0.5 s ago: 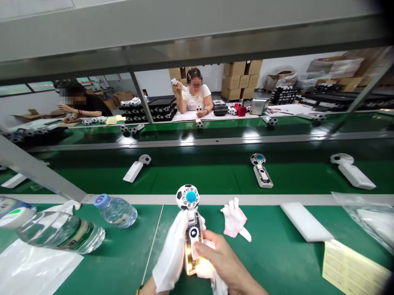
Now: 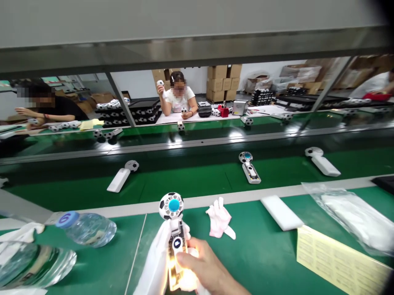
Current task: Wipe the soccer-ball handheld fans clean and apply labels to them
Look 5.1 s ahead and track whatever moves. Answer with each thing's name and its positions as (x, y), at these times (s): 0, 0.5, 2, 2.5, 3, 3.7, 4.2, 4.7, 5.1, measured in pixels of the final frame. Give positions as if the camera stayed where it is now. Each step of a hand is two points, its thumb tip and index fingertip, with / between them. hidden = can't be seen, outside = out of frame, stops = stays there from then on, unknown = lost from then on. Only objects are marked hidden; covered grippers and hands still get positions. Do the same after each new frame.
white soccer-ball handheld fan: (176, 241) (177, 239) (255, 176) stops
white soccer-ball handheld fan: (122, 176) (122, 176) (130, 174) (125, 176) (176, 218) (180, 248) (185, 251) (183, 244) (172, 247)
white wiping cloth: (198, 284) (194, 280) hidden hidden (204, 240) (208, 253) (215, 263) hidden hidden
white foam sponge block: (281, 212) (281, 212) (281, 212) (281, 212) (281, 212) (281, 212) (281, 212) (273, 210) (204, 227)
left hand: (176, 223)/(184, 220) (168, 232)/(176, 226) (151, 171)/(141, 164) (136, 172)/(130, 174) (183, 222)/(184, 207) (194, 266)/(189, 221) (184, 259)/(191, 228) (181, 259)/(189, 230) (179, 266)/(193, 234)

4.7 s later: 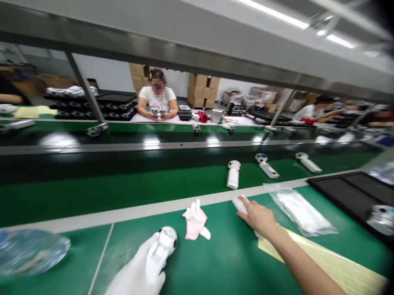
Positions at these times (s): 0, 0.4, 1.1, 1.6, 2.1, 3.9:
white soccer-ball handheld fan: (161, 252) (160, 255) (153, 263) (157, 256) (140, 289) (148, 288)
white foam sponge block: (244, 209) (183, 231) (150, 246) (160, 228) (221, 212) (245, 219)
left hand: (155, 272)/(166, 237) (154, 279)/(170, 241) (158, 262)/(164, 238) (155, 274)/(163, 243) outside/(141, 267) (156, 264)/(167, 262)
right hand: (244, 210)/(244, 197) (193, 237)/(181, 225) (177, 260)/(160, 253) (188, 230)/(171, 233) (224, 215)/(221, 202) (157, 230)/(146, 223)

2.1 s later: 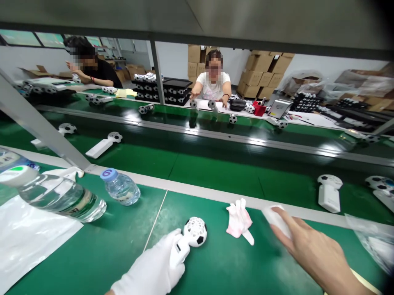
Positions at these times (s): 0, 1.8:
white soccer-ball handheld fan: (184, 247) (195, 253)
white foam sponge block: (277, 220) (332, 248)
left hand: (181, 261)/(185, 231) (204, 238)/(211, 240)
right hand: (276, 224)/(274, 209) (213, 211)/(201, 200)

